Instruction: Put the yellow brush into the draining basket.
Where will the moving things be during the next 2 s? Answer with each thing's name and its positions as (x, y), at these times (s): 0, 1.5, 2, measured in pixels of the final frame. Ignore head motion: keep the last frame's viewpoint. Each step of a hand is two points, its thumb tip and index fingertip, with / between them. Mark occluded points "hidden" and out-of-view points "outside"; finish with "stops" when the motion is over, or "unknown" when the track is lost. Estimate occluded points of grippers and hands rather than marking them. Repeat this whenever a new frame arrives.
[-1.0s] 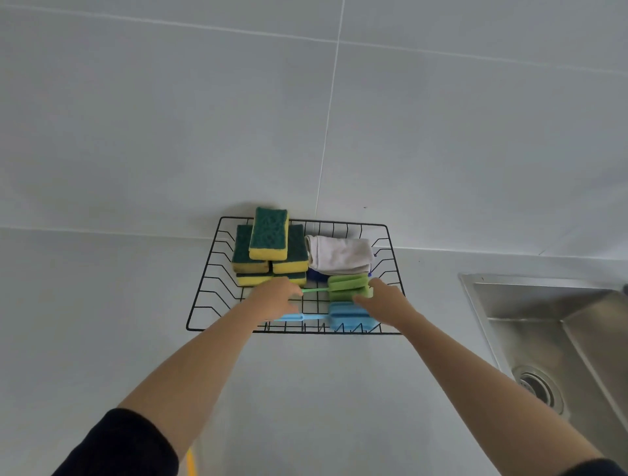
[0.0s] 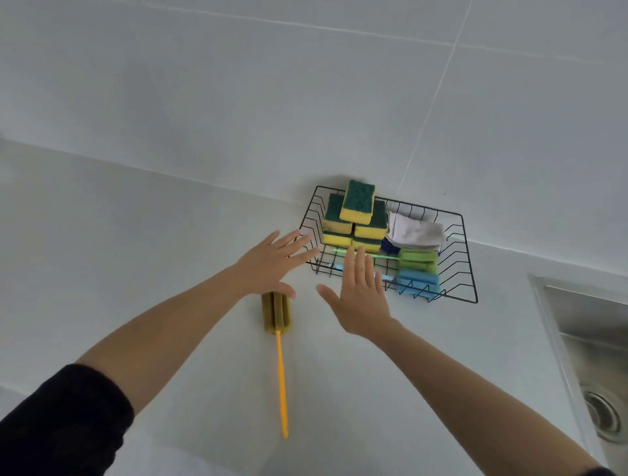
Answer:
yellow sponge brush: (280, 351) (331, 295) (371, 244)
left hand: (298, 292)/(318, 242) (299, 286)/(307, 268) (345, 236)/(352, 219)
right hand: (318, 282)/(350, 245) (354, 298)/(360, 296) (398, 247)/(399, 248)

